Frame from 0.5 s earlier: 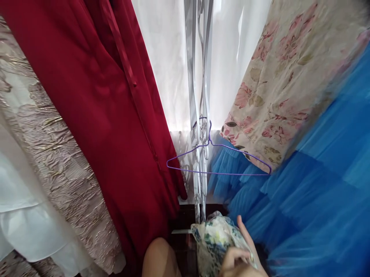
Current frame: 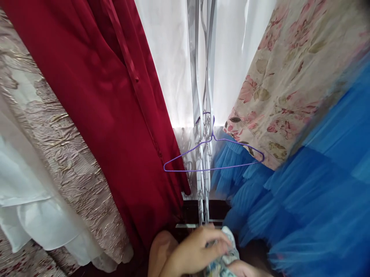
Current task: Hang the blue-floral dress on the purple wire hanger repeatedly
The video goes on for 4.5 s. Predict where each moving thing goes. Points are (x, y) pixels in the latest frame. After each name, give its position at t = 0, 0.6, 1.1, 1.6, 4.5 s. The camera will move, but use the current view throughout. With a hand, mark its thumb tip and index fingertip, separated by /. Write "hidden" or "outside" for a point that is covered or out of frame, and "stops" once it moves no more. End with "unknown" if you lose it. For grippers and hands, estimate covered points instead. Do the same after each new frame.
blue-floral white dress: (223, 258) (239, 230) (203, 202) (209, 203) (155, 220)
purple wire hanger: (213, 150) (213, 150) (213, 150) (213, 150) (160, 158)
left hand: (226, 249)/(232, 246) (176, 220)/(170, 229) (156, 157)/(164, 158) (156, 167)/(165, 166) unknown

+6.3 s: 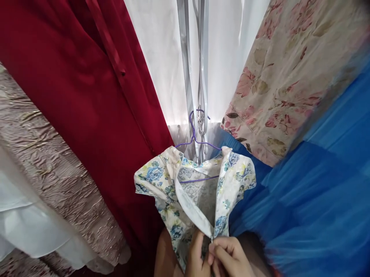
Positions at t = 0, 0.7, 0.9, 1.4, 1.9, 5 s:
blue-floral white dress: (194, 204) (193, 201) (196, 203) (199, 194) (196, 196) (222, 239)
left hand: (210, 246)/(210, 233) (210, 246)/(207, 257) (221, 253)/(217, 260) (192, 199)/(193, 184) (153, 150)/(158, 157) unknown
right hand: (206, 244)/(207, 265) (203, 181)/(199, 194) (207, 165)/(200, 177) (204, 190)/(202, 208) (197, 200)/(199, 215) (256, 178)/(265, 186)

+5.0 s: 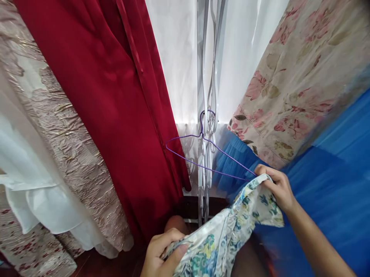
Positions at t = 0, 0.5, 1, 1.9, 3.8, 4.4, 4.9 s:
blue-floral white dress: (225, 235) (210, 215) (209, 210) (211, 205) hidden (216, 209) (210, 197)
purple wire hanger: (203, 150) (203, 150) (203, 150) (203, 150) hidden (217, 149) (217, 149)
right hand: (262, 180)/(271, 189) (230, 160)/(235, 162) (225, 165)/(236, 166) (258, 169)/(256, 177) unknown

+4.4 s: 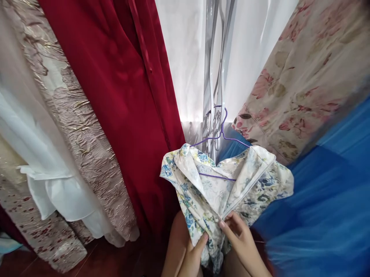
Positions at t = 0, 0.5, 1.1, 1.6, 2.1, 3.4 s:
blue-floral white dress: (219, 202) (213, 190) (213, 186) (213, 186) (208, 189) (218, 182)
left hand: (206, 234)/(201, 216) (208, 235)/(202, 226) (222, 225)/(222, 223) (222, 231)/(223, 233) (213, 237)/(213, 239) (179, 138)/(182, 142)
right hand: (221, 224)/(223, 224) (232, 218)/(234, 218) (226, 224)/(229, 229) (228, 204)/(235, 211) (225, 152)/(234, 155) (227, 177)/(232, 182)

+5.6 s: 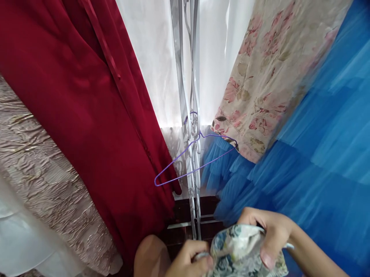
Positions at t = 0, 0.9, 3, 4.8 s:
blue-floral white dress: (243, 254) (181, 211) (204, 193) hidden
right hand: (275, 276)/(243, 258) (211, 181)/(212, 181) (254, 163)/(243, 164) unknown

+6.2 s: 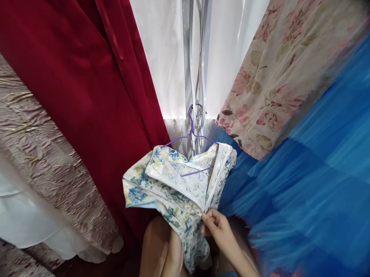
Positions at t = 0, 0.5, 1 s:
blue-floral white dress: (185, 196) (191, 186) (188, 188)
left hand: (179, 215)/(185, 213) (200, 230)/(200, 222) (200, 229)/(201, 233)
right hand: (204, 214)/(207, 225) (200, 227)/(207, 240) (199, 191)/(204, 207)

